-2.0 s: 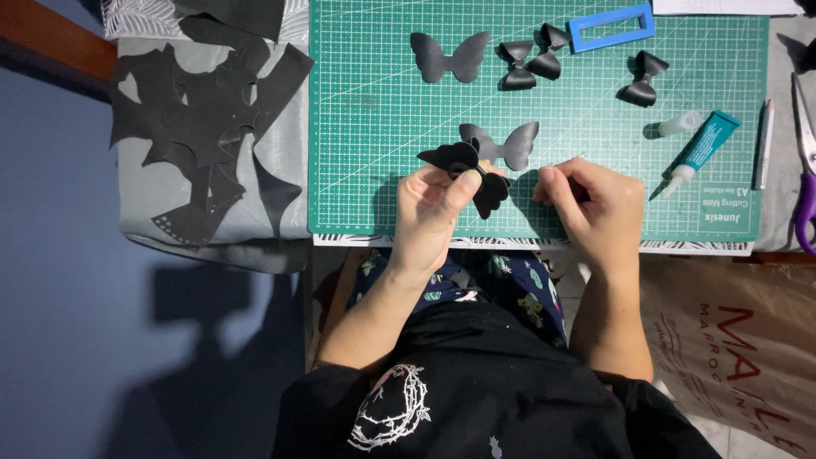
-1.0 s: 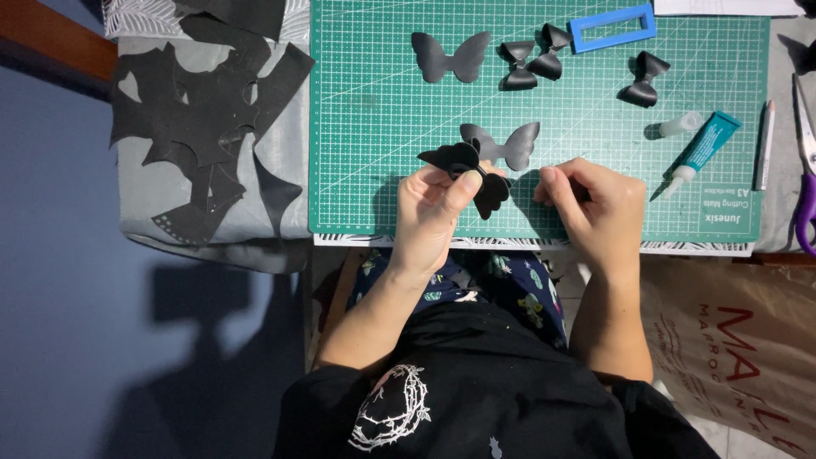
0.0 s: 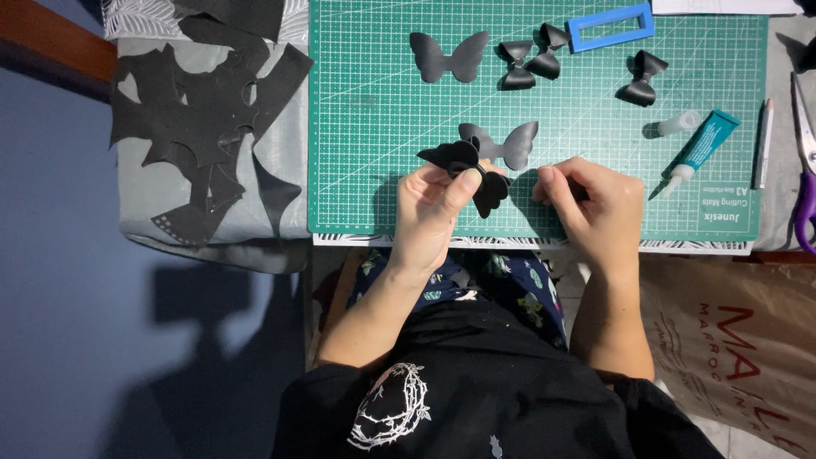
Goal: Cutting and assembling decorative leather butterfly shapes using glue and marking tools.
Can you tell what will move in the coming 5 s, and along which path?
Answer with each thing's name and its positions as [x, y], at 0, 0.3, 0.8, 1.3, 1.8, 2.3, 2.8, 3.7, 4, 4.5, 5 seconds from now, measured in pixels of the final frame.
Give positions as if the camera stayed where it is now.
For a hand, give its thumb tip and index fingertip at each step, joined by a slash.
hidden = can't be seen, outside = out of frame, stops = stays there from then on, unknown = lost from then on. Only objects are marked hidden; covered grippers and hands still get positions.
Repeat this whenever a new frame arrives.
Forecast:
black leather butterfly with bow attached: [468, 170] [467, 170] [467, 170] [468, 171] [469, 172] [467, 172] [467, 173] [472, 173] [472, 174] [498, 190] [507, 192]
left hand: [486, 172]/[485, 171] [484, 173]/[482, 172] [482, 174]/[478, 175] [483, 174]/[481, 172] [485, 174]/[483, 171] [485, 174]/[481, 174] [485, 174]/[481, 174] [485, 177]/[485, 175] [485, 179]/[486, 174] [509, 198]/[516, 189] [513, 215]/[527, 190]
right hand: [542, 166]/[542, 190] [542, 167]/[543, 191] [542, 166]/[542, 190] [543, 165]/[542, 191] [543, 165]/[543, 190] [528, 178]/[549, 177] [523, 183]/[542, 183] [550, 165]/[566, 220] [547, 169]/[563, 215] [513, 222]/[544, 198] [533, 215]/[560, 197]

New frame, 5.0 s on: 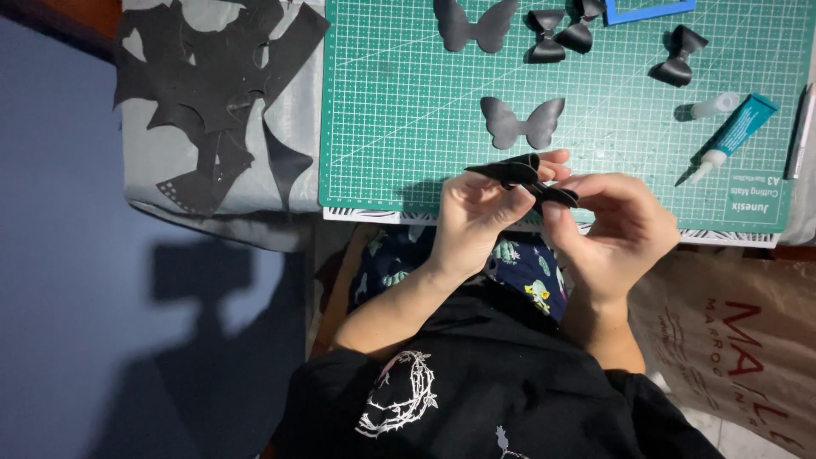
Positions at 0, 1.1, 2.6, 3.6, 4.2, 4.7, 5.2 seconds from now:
black leather butterfly with bow attached: [525, 180] [536, 177] [566, 177] [580, 178] hidden hidden hidden
teal glue tube: [734, 133] [734, 133] [734, 133] [734, 133] [734, 133] [734, 133] [752, 156]
flat black leather butterfly cutout: [522, 125] [522, 125] [522, 125] [522, 125] [522, 125] [522, 125] [517, 156]
left hand: [532, 203]/[548, 178] [501, 191]/[511, 130] [557, 188]/[562, 173] [565, 207]/[584, 193] [420, 232]/[417, 232] [493, 215]/[484, 202] [547, 250]/[532, 178]
right hand: [549, 205]/[579, 187] [561, 188]/[590, 181] [583, 187]/[602, 158] [615, 180]/[648, 161] unknown

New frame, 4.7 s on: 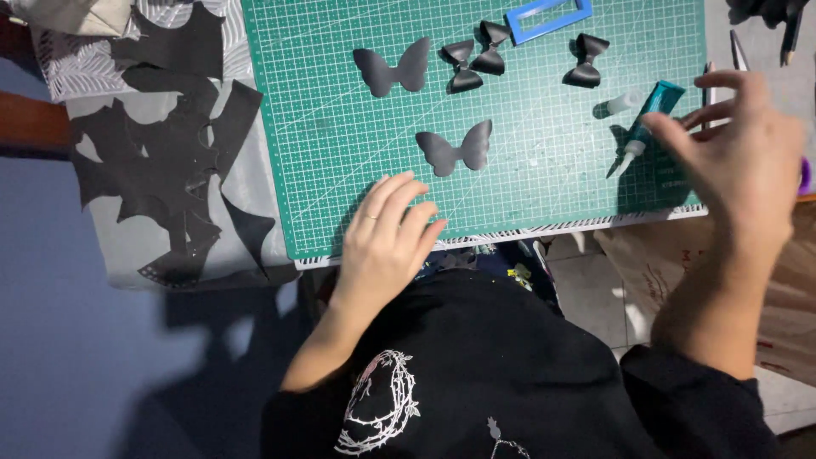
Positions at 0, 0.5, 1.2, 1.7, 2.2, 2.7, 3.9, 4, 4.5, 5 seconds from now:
teal glue tube: [650, 117] [660, 138] [470, 126] [459, 126] [454, 127] [454, 129] [460, 130] [461, 129] [476, 135] [525, 116]
flat black leather butterfly cutout: [455, 150] [444, 165] [439, 151] [438, 152] [441, 153] [442, 155] [445, 156] [445, 155] [448, 156] [424, 147]
left hand: [445, 220]/[433, 210] [506, 244]/[478, 176] [506, 239]/[475, 176] [505, 239]/[476, 178] [507, 239]/[476, 177] [507, 242]/[477, 179] [508, 241]/[478, 178] [507, 241]/[478, 179] [510, 246]/[480, 178] [407, 129]/[371, 68]
right hand: [658, 119]/[717, 75] [682, 137]/[712, 108] [544, 143]/[552, 139] [528, 146]/[544, 146] [523, 148]/[538, 147] [521, 150]/[538, 150] [526, 151]/[545, 152] [529, 151]/[548, 151] [540, 149]/[557, 144] [564, 117]/[561, 88]

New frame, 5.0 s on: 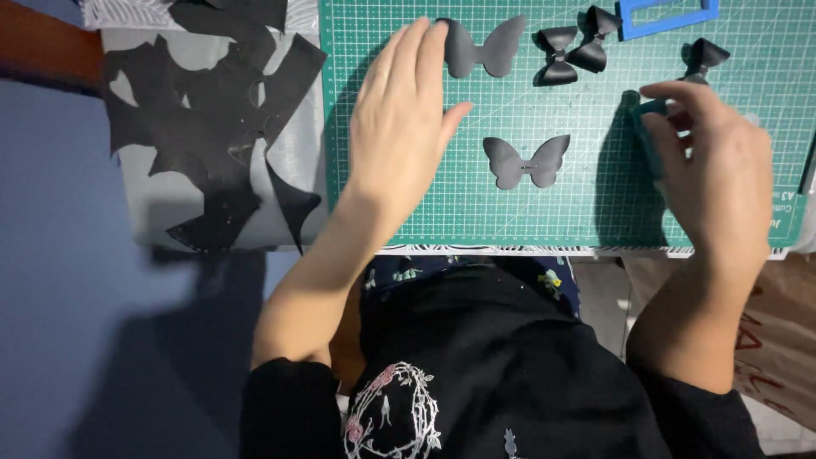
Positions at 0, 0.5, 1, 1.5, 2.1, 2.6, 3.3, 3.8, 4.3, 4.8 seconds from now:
black leather bow: [557, 56] [538, 58] [558, 47] [563, 106] [524, 150] [516, 155] [519, 160] [519, 160] [523, 156] [524, 153]
left hand: [467, 109]/[444, 31] [533, 41]/[542, 29] [525, 32]/[536, 29] [556, 103]/[561, 96] [510, 150]/[499, 158] [500, 149]/[485, 163] [500, 156]/[482, 168] [499, 155]/[484, 169] [496, 151]/[495, 136] [505, 194]/[516, 143]
right hand: [653, 121]/[661, 87] [615, 120]/[629, 87] [581, 94]/[591, 66] [565, 115]/[597, 76] [543, 152]/[554, 127] [535, 152]/[549, 132] [533, 157]/[551, 137] [534, 160]/[555, 140] [539, 162]/[546, 146] [555, 178]/[536, 150]

